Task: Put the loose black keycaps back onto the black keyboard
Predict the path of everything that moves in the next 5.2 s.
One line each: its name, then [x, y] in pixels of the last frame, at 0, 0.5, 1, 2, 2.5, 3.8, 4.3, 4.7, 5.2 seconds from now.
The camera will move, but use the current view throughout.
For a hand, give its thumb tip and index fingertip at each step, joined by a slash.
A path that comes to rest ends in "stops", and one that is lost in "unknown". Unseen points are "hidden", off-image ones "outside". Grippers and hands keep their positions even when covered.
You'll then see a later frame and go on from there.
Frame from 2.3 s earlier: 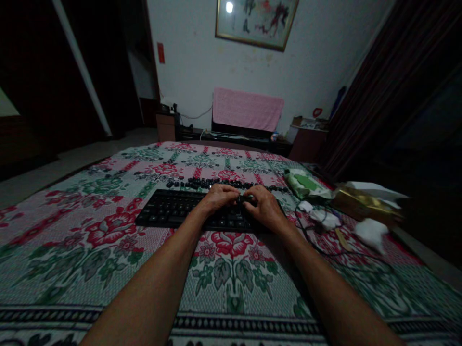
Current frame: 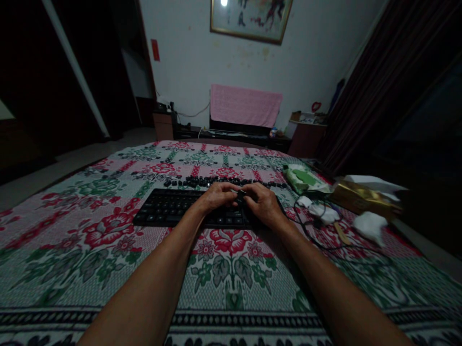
wide black keycap: [240, 196] [239, 198] [237, 198] [238, 194] [238, 194] [238, 207] [237, 208] [237, 208] [234, 212]
left hand: [237, 196]/[240, 191] [237, 194]/[237, 190] [237, 194]/[239, 190] [235, 188]/[238, 187] [236, 188]/[239, 189] [235, 200]/[238, 201] [235, 201]/[237, 202] [236, 202]/[236, 204] [230, 192]/[233, 191]
right hand: [249, 197]/[242, 191] [245, 202]/[239, 190] [245, 203]/[238, 194] [243, 200]/[244, 196] [244, 201]/[241, 188] [241, 209]/[238, 204] [241, 209]/[237, 204] [240, 210]/[238, 206] [241, 206]/[238, 201]

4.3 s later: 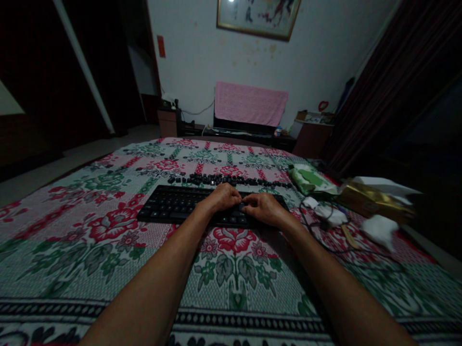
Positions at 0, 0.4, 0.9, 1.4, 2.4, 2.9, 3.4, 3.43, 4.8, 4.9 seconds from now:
left hand: [240, 200]/[242, 201] [240, 201]/[241, 203] [234, 190]/[237, 190] [216, 206]/[219, 205] [218, 205]/[219, 206] [230, 199]/[231, 197] [241, 190]/[240, 190] [241, 189]/[240, 190] [236, 190]/[237, 195] [235, 191]/[236, 194]
right hand: [245, 208]/[241, 203] [245, 209]/[242, 205] [246, 206]/[242, 200] [245, 207]/[242, 202] [248, 203]/[245, 206] [250, 194]/[246, 193] [252, 192]/[248, 186] [254, 191]/[250, 184] [251, 201]/[243, 199] [253, 198]/[243, 199]

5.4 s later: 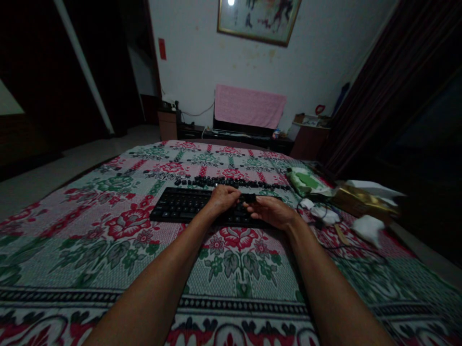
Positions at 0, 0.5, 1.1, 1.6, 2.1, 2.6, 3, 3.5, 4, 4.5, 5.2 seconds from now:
large black keycap: [248, 198] [249, 198] [250, 196] [249, 195] [248, 197] [243, 200] [242, 201] [242, 203] stops
left hand: [240, 194]/[241, 197] [241, 196]/[242, 198] [246, 196]/[247, 199] [244, 194]/[245, 202] [244, 196]/[247, 197] [238, 192]/[239, 193] [237, 194]/[239, 195] [237, 199]/[240, 201] [240, 205]/[241, 203] stops
right hand: [257, 199]/[248, 200] [258, 200]/[251, 201] [257, 196]/[251, 199] [256, 195]/[250, 198] [256, 199]/[250, 198] [251, 209]/[245, 199] stops

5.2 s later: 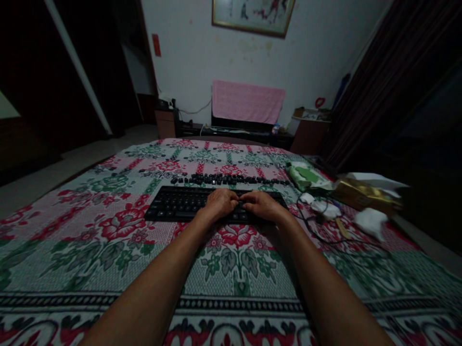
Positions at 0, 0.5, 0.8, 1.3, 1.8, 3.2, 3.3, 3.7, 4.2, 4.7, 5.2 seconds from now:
small black keycap: hidden hidden hidden hidden [235, 183] [231, 191] stops
left hand: [236, 203]/[239, 201] [233, 200]/[238, 199] [227, 192]/[229, 193] [212, 192]/[215, 191] [212, 192]/[215, 191] [229, 192]/[232, 191] [229, 193]/[232, 193] [228, 195]/[231, 194] [227, 194]/[229, 191] [228, 194]/[229, 190] [226, 191]/[228, 188]
right hand: [246, 206]/[239, 201] [247, 205]/[240, 200] [245, 202]/[240, 199] [239, 183]/[235, 181] [237, 185]/[234, 182] [235, 199]/[233, 194] [235, 199]/[233, 196] [234, 200]/[230, 194] [232, 199]/[231, 194] [233, 198]/[231, 193] [238, 195]/[235, 191]

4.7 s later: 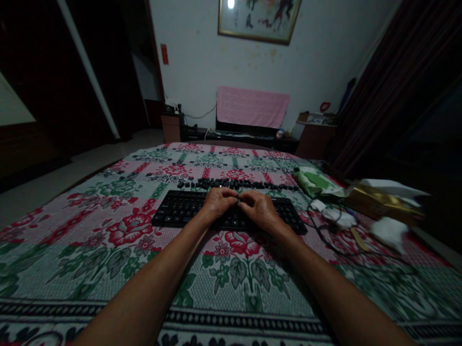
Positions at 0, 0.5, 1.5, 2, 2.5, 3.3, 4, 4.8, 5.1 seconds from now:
left hand: [236, 200]/[237, 196] [234, 196]/[236, 194] [233, 206]/[242, 204] [234, 208]/[242, 206] [234, 208]/[242, 206] [233, 207]/[242, 204] [236, 197]/[238, 194] stops
right hand: [242, 203]/[239, 198] [246, 200]/[243, 196] [247, 207]/[242, 207] [246, 207]/[242, 207] [246, 207]/[243, 208] [246, 207]/[242, 209] [240, 199]/[237, 193] [243, 199]/[237, 192] [243, 203]/[235, 197]

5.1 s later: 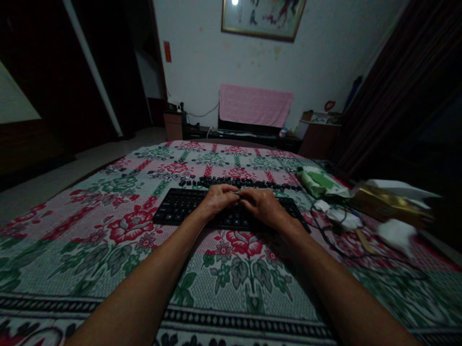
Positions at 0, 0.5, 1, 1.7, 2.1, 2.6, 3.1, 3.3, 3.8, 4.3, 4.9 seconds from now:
small black keycap: [239, 196] [242, 199] [243, 203] [243, 205] [243, 205] hidden hidden hidden hidden hidden hidden
small black keycap: hidden hidden hidden hidden hidden hidden hidden [237, 183] [236, 182] [242, 189] [242, 193]
left hand: [239, 198]/[239, 192] [234, 199]/[240, 196] [235, 203]/[243, 202] [236, 207]/[246, 205] [235, 209]/[243, 206] [223, 193]/[230, 191] [224, 195]/[231, 192] [224, 196]/[230, 193] [230, 192]/[234, 185] [241, 195]/[243, 187] [240, 197]/[244, 192]
right hand: [245, 202]/[237, 196] [249, 205]/[245, 201] [247, 206]/[244, 204] [246, 206]/[246, 208] [247, 205]/[245, 207] [241, 186]/[237, 184] [241, 187]/[238, 186] [242, 187]/[240, 186] [240, 181]/[239, 183] [245, 191]/[241, 189] [245, 195]/[242, 193]

